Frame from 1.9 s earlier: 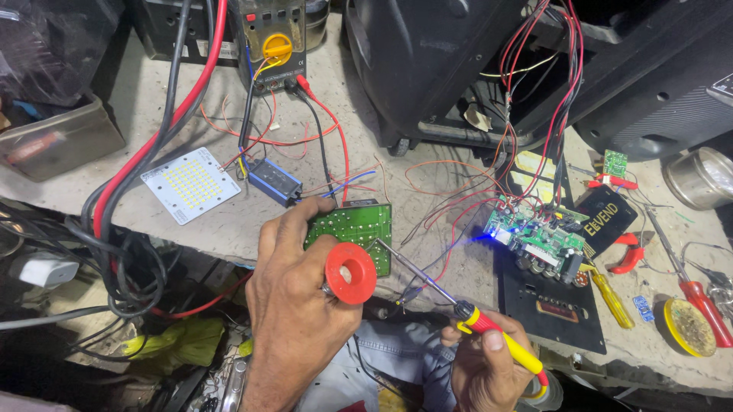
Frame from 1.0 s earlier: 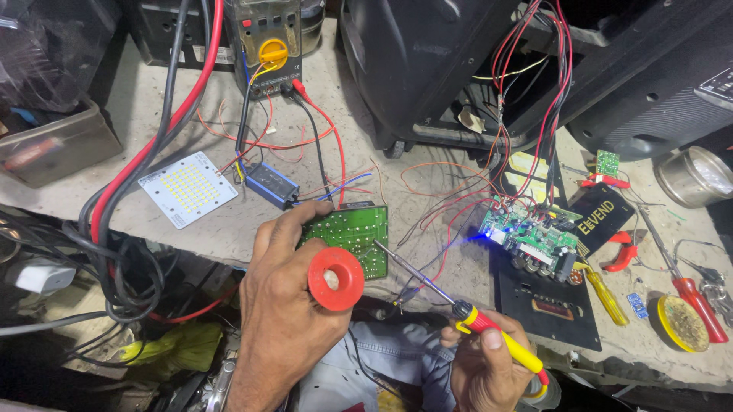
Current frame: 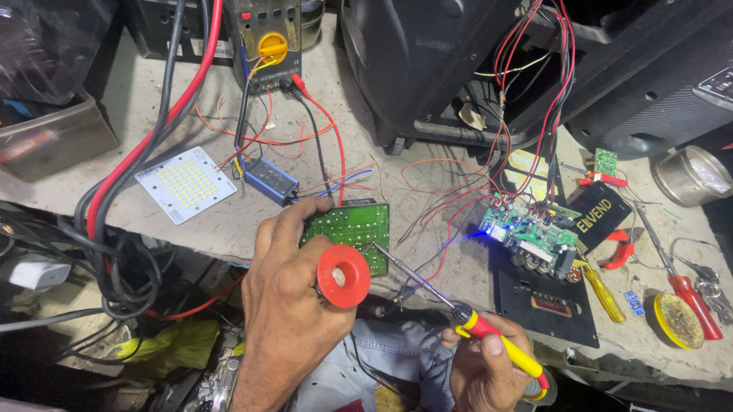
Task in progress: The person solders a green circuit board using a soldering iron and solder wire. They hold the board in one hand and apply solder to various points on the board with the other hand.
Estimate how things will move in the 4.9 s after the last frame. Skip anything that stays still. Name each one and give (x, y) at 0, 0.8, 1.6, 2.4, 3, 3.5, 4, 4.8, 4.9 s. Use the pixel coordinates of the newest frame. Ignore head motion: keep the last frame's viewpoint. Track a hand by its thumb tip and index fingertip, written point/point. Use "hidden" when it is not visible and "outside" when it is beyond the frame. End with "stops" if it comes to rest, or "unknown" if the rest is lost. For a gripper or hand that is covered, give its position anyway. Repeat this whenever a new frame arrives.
red solder wire spool: (341, 276) (346, 275) (350, 273) (341, 274) (329, 278) (327, 279) (327, 287) (323, 263) (325, 262)
red and yellow soldering iron: (470, 318) (467, 317) (469, 317) (466, 318) (465, 318) (467, 321) (470, 321) (501, 344) (502, 346)
left hand: (350, 276)/(337, 255) (352, 277)/(341, 252) (355, 277)/(344, 253) (351, 277)/(341, 252) (345, 280)/(338, 257) (343, 284)/(338, 263) (337, 293)/(337, 267) (349, 271)/(338, 230) (351, 272)/(343, 233)
right hand: (494, 342)/(487, 318) (494, 340)/(479, 318) (497, 338)/(475, 317) (495, 338)/(478, 319) (492, 339)/(477, 318) (493, 340)/(478, 320) (495, 340)/(484, 320) (534, 368)/(515, 345) (536, 371)/(517, 347)

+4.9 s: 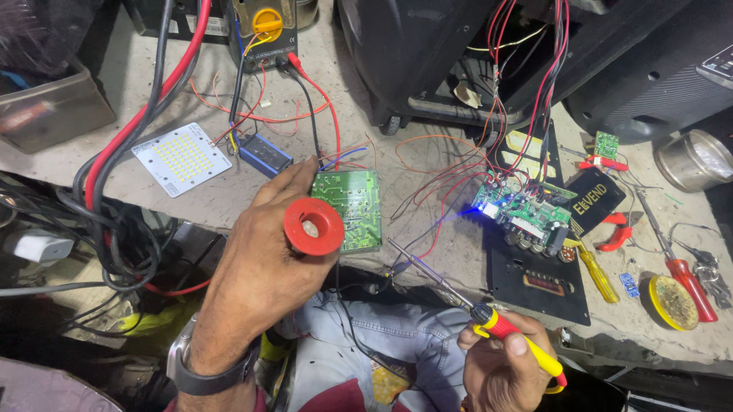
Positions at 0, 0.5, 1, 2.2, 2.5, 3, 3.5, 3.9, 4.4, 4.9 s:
green circuit board: (346, 211) (345, 211) (333, 206) (292, 207) stops
red solder wire spool: (313, 228) (307, 221) (275, 221) (236, 283) (250, 288) (263, 286) (260, 288) stops
red and yellow soldering iron: (489, 318) (488, 321) (491, 316) (460, 317) (454, 311) (447, 305) (441, 300) (437, 300) (430, 300) (413, 322)
left hand: (337, 238)/(330, 200) (333, 237)/(323, 193) (310, 236)/(292, 180) (276, 262)/(257, 260) (282, 268)/(260, 261) (282, 264)/(265, 258) stops
right hand: (521, 341)/(504, 320) (523, 341)/(507, 324) (523, 336)/(510, 319) (489, 340)/(483, 318) (483, 333)/(475, 312) (477, 327)/(466, 307) (469, 322)/(462, 297) (464, 320)/(458, 299) (457, 320)/(450, 298) (425, 344)/(439, 322)

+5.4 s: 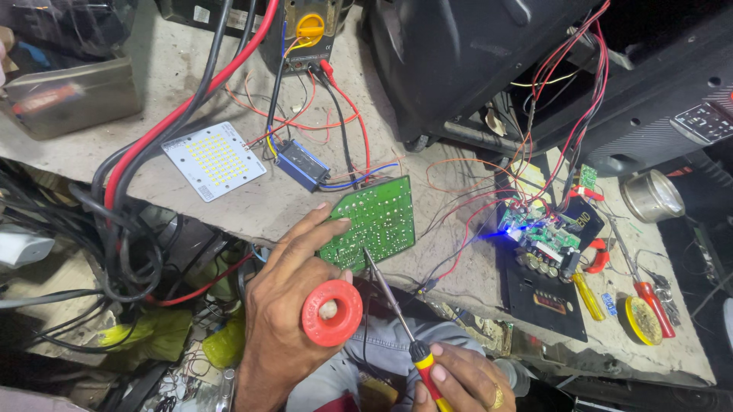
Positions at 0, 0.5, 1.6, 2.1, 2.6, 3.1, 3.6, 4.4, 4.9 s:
green circuit board: (370, 224) (369, 222) (374, 223) (376, 223) (373, 225) (374, 224) (371, 225) (390, 223) (401, 222)
red solder wire spool: (331, 312) (331, 312) (328, 312) (331, 315) (331, 315) (332, 313) (327, 311) (354, 294) (357, 269)
red and yellow soldering iron: (423, 357) (433, 348) (472, 348) (468, 343) (467, 339) (466, 337) (465, 336) (469, 337) (477, 328)
left hand: (352, 279)/(339, 280) (350, 277)/(338, 279) (355, 277)/(343, 278) (358, 274)/(345, 274) (356, 276)/(345, 275) (355, 274)/(345, 277) (350, 272)/(339, 277) (372, 280)/(360, 267) (384, 253)/(372, 247)
right hand: (418, 376)/(441, 367) (435, 370)/(455, 352) (490, 377)/(500, 351) (485, 370)/(493, 345) (488, 366)/(490, 343) (488, 367)/(488, 342) (486, 367)/(486, 341) (489, 367)/(493, 343) (496, 347)/(499, 328)

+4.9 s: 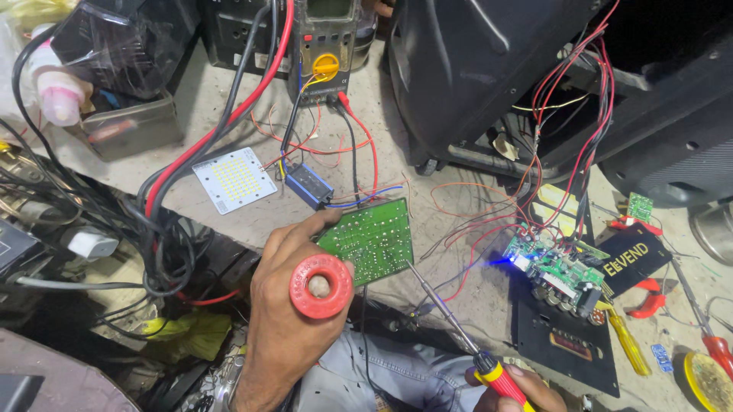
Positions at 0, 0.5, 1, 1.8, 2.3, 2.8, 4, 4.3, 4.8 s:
green circuit board: (368, 243) (370, 239) (368, 240) (361, 244) (361, 246) (355, 248) (342, 250) stops
red solder wire spool: (320, 286) (339, 286) (331, 281) (310, 291) (265, 267) (254, 260) (262, 266) (270, 268) (270, 267)
red and yellow soldering iron: (487, 366) (481, 354) (488, 342) (496, 348) (501, 345) (504, 344) (463, 323) (455, 319) (448, 320)
left hand: (350, 273)/(335, 265) (358, 279)/(347, 259) (350, 283)/(343, 257) (345, 290)/(330, 276) (318, 277)/(313, 275) (307, 273)/(306, 275) (303, 261)/(308, 244) (308, 262)/(305, 235) (307, 261)/(302, 239)
right hand: (506, 391)/(512, 370) (508, 384)/(502, 353) (540, 373)/(498, 344) (540, 372)/(496, 345) (542, 371)/(502, 346) (547, 373)/(505, 343) (502, 350)/(486, 325) (494, 344)/(476, 324) (486, 345)/(472, 321)

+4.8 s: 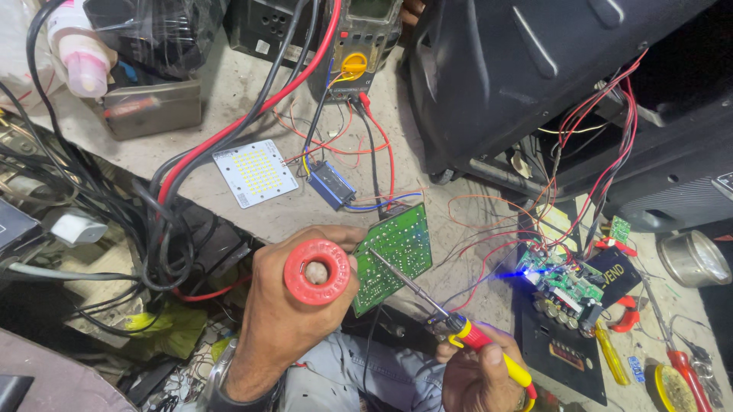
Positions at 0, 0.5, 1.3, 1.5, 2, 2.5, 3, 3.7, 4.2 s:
red solder wire spool: (316, 271) (316, 271) (308, 268) (318, 269) (322, 268) (332, 269) (328, 266) (345, 266) (350, 268)
red and yellow soldering iron: (460, 328) (459, 327) (474, 330) (468, 328) (462, 327) (462, 329) (476, 331) (461, 325) (462, 326)
left hand: (354, 267)/(349, 244) (354, 266)/(350, 245) (352, 264)/(351, 241) (358, 264)/(352, 243) (358, 262)/(351, 243) (363, 269)/(354, 244) (363, 263)/(354, 246) (367, 267)/(362, 245) (371, 269)/(362, 247)
right hand: (498, 355)/(483, 330) (490, 355)/(481, 331) (514, 355)/(491, 331) (507, 353)/(486, 331) (498, 351)/(480, 328) (496, 352)/(479, 328) (516, 356)/(487, 335) (497, 350)/(476, 325) (496, 349)/(478, 326)

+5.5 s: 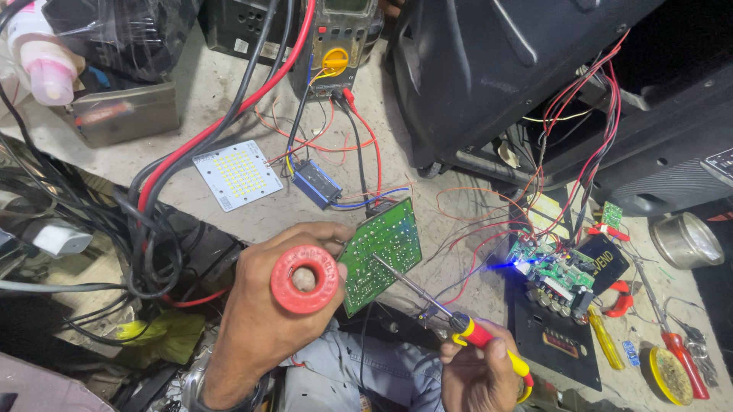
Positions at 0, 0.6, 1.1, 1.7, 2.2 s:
green circuit board: (379, 253) (393, 271) (417, 286) (423, 286) (384, 254)
red solder wire spool: (304, 279) (375, 406) hidden hidden (339, 381)
red and yellow soldering iron: (464, 326) (550, 364) (618, 369) (609, 373) (595, 365)
left hand: (345, 277)/(336, 256) (386, 330)/(375, 337) (427, 385)/(420, 370) (434, 390)/(427, 373) (374, 314)/(358, 316)
right hand: (505, 350)/(483, 327) outside/(556, 378) outside/(617, 377) outside/(608, 377) (652, 409)/(608, 361)

